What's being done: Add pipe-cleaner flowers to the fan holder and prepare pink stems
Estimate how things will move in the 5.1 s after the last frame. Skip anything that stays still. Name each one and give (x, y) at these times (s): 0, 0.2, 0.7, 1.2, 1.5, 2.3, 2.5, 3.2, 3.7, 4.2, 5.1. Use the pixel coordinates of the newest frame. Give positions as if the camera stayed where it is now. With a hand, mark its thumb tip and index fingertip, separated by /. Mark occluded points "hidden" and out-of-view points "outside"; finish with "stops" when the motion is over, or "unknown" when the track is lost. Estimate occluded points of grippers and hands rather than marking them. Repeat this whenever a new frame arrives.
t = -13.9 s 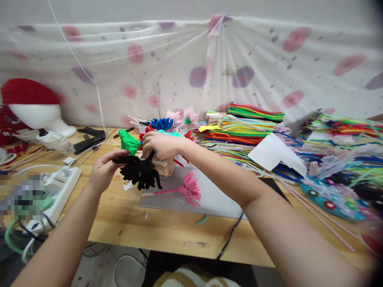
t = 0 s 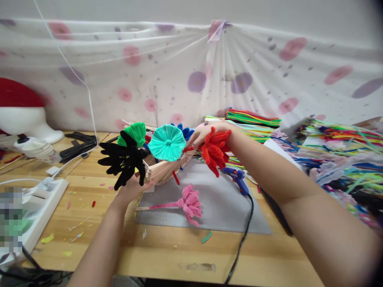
red pipe-cleaner flower: (215, 149) (240, 143) (205, 89) (147, 134) (118, 158) stops
wooden stick fan holder: (165, 169) (167, 170) (169, 169) (182, 162) (176, 166) (174, 165) (174, 166) (148, 162) stops
pink pipe-cleaner flower: (189, 204) (189, 204) (189, 204) (189, 204) (189, 204) (189, 204) (189, 204) (203, 180) (193, 156) (199, 147) (174, 137)
left hand: (154, 180)/(143, 165) (154, 180)/(142, 163) (154, 179)/(143, 160) (154, 177)/(144, 156) (153, 175)/(145, 156) (147, 183)/(142, 168) (145, 182)/(140, 169) (176, 199)/(176, 194) (181, 186)/(182, 194) (187, 176)/(187, 178) (166, 162)/(167, 162)
right hand: (199, 148)/(192, 145) (216, 137)/(205, 136) (186, 105)/(184, 113) unknown

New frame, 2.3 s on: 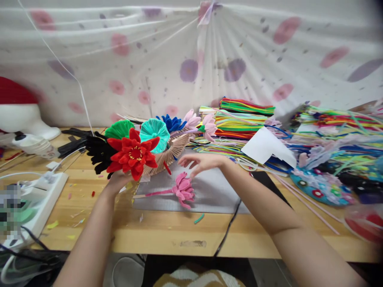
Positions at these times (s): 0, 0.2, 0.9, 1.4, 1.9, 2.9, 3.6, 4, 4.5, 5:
wooden stick fan holder: (168, 155) (167, 156) (142, 152) stops
pink pipe-cleaner flower: (182, 190) (182, 190) (194, 167) (186, 145) (192, 137) (167, 128) (167, 116) (163, 124) (166, 128) (167, 125)
left hand: (141, 172)/(136, 159) (139, 172)/(135, 160) (170, 186)/(170, 182) (174, 174)/(176, 181) (181, 166)/(180, 167) (161, 154)/(162, 153) (164, 146)/(166, 150) (160, 152)/(161, 156) (163, 156)/(164, 156) (182, 158)/(178, 153)
right hand: (190, 176)/(179, 166) (187, 189)/(173, 179) (195, 166)/(193, 163) (205, 157)/(196, 163) (226, 192)/(228, 196) (161, 153)/(156, 142) (202, 167)/(201, 165) (178, 150)/(175, 150) (174, 149)/(172, 146) (221, 184)/(219, 187)

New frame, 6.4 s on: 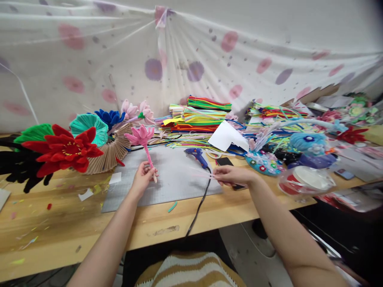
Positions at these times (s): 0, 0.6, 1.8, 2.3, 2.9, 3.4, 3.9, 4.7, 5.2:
pink pipe-cleaner flower: (141, 137) (135, 114) (156, 123) (156, 126) (141, 131) (145, 132) (155, 139) (164, 135) (161, 135)
pair of pale pink pipe cleaners: (212, 175) (164, 153) (181, 165) stops
pink pipe cleaner: hidden hidden (184, 109) (176, 93) (174, 164) (183, 164) (182, 163) (184, 160) (185, 160)
left hand: (157, 168)/(151, 164) (153, 150)/(147, 148) (152, 149)/(153, 155) (153, 151)/(154, 156) (144, 164)/(147, 164) (148, 165)/(151, 161) (154, 166)/(151, 167) (155, 169)/(158, 169) (160, 170)/(161, 170)
right hand: (215, 179)/(217, 180) (159, 156)/(158, 151) (184, 113)/(183, 111) (175, 101)/(172, 99) (149, 170)/(148, 170) (157, 170)/(153, 170) (159, 169)/(153, 169) (155, 162)/(157, 162) (156, 163)/(158, 163)

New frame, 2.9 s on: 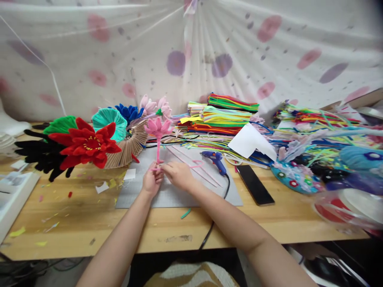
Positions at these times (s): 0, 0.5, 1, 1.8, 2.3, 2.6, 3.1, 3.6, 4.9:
wooden stick fan holder: (126, 151) (126, 151) (126, 151) (126, 151) (126, 151) (126, 151) (126, 151) (126, 151) (114, 144)
pink pipe-cleaner flower: (159, 128) (163, 130) (173, 138) (182, 134) (179, 134) (181, 133) (182, 133) (182, 132) (185, 133)
pink pipe cleaner: (190, 167) (200, 168) (200, 166) (201, 163) (203, 164) stops
left hand: (159, 163)/(162, 163) (163, 165)/(167, 161) (170, 166)/(166, 167) (170, 169)/(172, 170) (174, 171)/(176, 171) (175, 169)/(175, 171) (175, 170)/(177, 167) (176, 168)/(177, 166) (114, 145)/(121, 147)
right hand: (164, 170)/(163, 170) (172, 171)/(167, 170) (174, 169)/(168, 169) (170, 162)/(172, 162) (172, 164)/(174, 164) (171, 164)/(173, 163) (173, 163)/(175, 162) stops

